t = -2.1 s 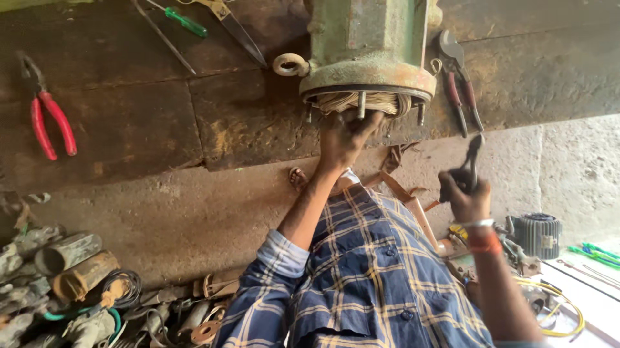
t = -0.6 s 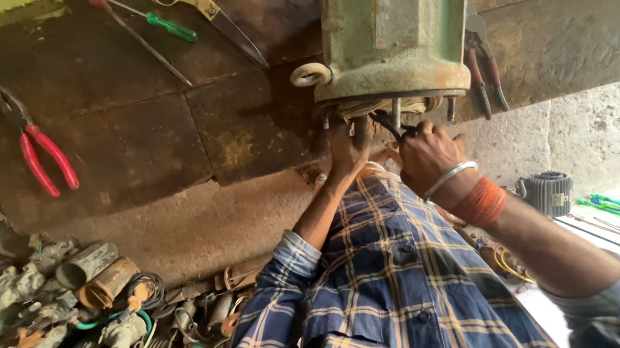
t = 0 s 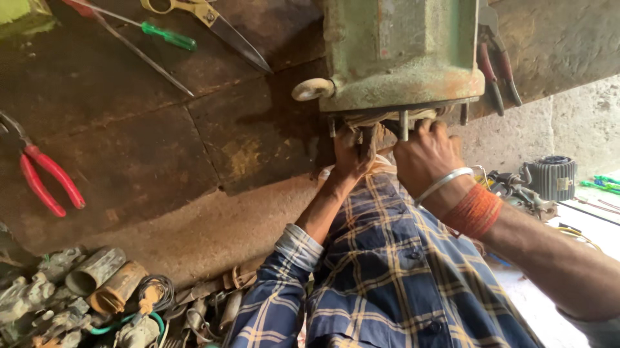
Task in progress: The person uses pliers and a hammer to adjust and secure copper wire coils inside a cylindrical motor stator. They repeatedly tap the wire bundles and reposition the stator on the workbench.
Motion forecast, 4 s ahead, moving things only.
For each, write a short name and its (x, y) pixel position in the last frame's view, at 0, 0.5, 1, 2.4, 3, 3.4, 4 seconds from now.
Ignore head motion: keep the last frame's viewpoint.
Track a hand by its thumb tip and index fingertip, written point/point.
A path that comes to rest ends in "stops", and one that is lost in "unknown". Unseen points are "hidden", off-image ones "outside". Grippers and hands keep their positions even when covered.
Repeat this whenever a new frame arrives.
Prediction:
black-handled metal pliers: (395, 129) (408, 141) (394, 140) (411, 132) (399, 116) (388, 138) (403, 122)
left hand: (371, 123)/(375, 117) (366, 124)/(371, 116) (371, 123)/(370, 132) (376, 116)/(371, 103) (378, 110)/(374, 115) (378, 117)/(377, 102) (376, 109)/(360, 86)
right hand: (411, 161)/(415, 160) (419, 157)/(415, 154) (395, 159)/(385, 157) (412, 142)/(409, 135) (382, 137)/(398, 144) (373, 153)/(380, 164) (423, 147)/(401, 139)

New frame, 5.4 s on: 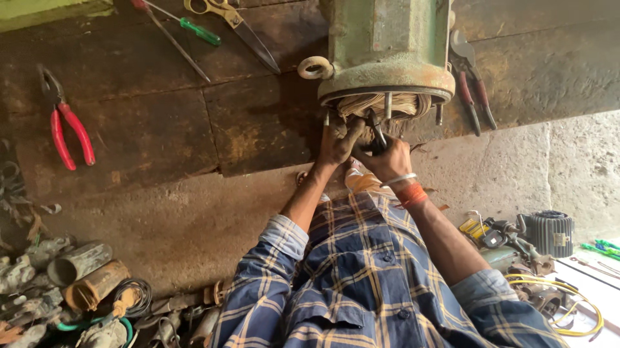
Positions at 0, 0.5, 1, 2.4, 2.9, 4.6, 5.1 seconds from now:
green cylindrical motor stator with wire coils: (387, 54) (387, 54) (387, 54) (387, 54) (385, 50) hidden (413, 118)
black-handled metal pliers: (377, 133) (392, 170) (469, 121) (450, 102) stops
left hand: (360, 121)/(363, 107) (374, 118)/(370, 111) (385, 124)/(375, 120) (375, 123)/(366, 120) (379, 107)/(378, 39) unknown
right hand: (355, 148)/(368, 146) (384, 170)/(391, 174) (455, 143)/(471, 129) (401, 149)/(395, 133) (395, 99)/(429, 53) (401, 145)/(427, 130) (404, 141)/(425, 121)

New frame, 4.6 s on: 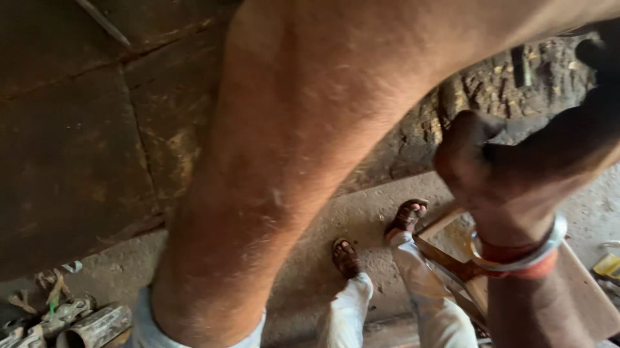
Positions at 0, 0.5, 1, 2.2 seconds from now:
green cylindrical motor stator with wire coils: hidden (489, 21) outside outside
right hand: (496, 118)/(601, 59) (510, 104)/(601, 31) (490, 95)/outside (356, 142)/(405, 121)

